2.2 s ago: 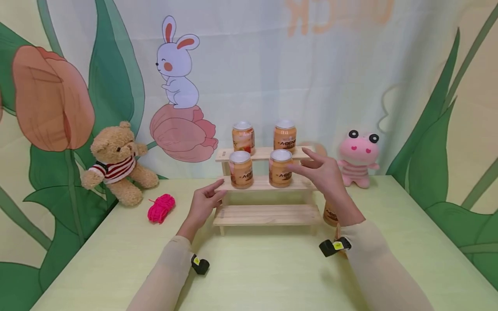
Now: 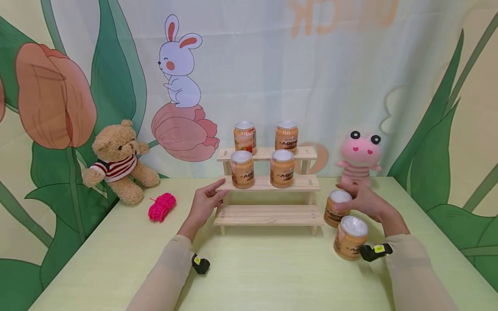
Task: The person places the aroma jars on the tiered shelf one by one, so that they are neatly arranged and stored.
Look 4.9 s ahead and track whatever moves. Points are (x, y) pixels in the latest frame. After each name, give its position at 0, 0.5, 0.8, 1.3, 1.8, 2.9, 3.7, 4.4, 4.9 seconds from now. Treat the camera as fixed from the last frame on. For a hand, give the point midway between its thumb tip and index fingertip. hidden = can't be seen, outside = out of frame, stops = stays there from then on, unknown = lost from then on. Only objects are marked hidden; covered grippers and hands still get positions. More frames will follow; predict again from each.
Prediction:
orange aroma jar with silver lid: (338, 209) (338, 208) (338, 208) (338, 204) (344, 197) (335, 190) (292, 206) (251, 204) (246, 202)
right hand: (328, 192) (328, 199) (329, 199) (329, 194) (333, 185) (326, 175) (284, 196) (244, 194) (241, 193)

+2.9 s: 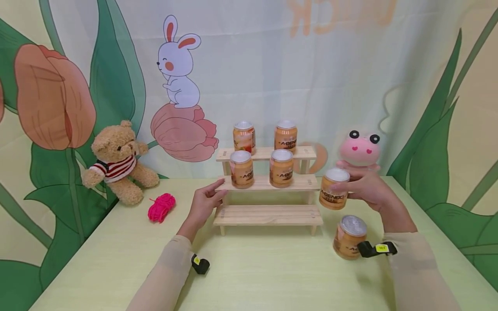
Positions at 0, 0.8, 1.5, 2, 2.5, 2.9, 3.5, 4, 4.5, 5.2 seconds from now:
orange aroma jar with silver lid: (335, 189) (291, 206) (250, 204) (245, 202) stops
orange aroma jar with silver lid: (350, 237) (350, 237) (350, 237) (350, 237) (350, 237) (350, 237) (350, 237) (350, 237) (350, 237) (343, 221)
right hand: (325, 175) (283, 196) (244, 194) (241, 193) (241, 192) (242, 191) (265, 191) (293, 186) (330, 212) (333, 213)

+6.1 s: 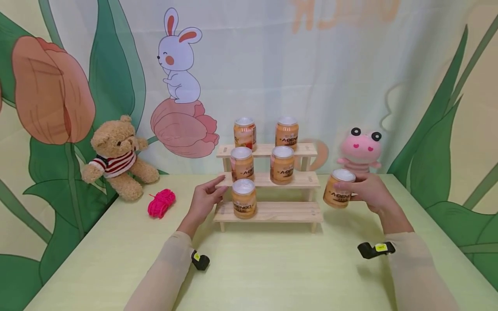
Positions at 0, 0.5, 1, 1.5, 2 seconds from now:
orange aroma jar with silver lid: (339, 189) (320, 188) (292, 198) (285, 201) (286, 199)
right hand: (329, 172) (311, 178) (284, 187) (277, 189) (278, 186)

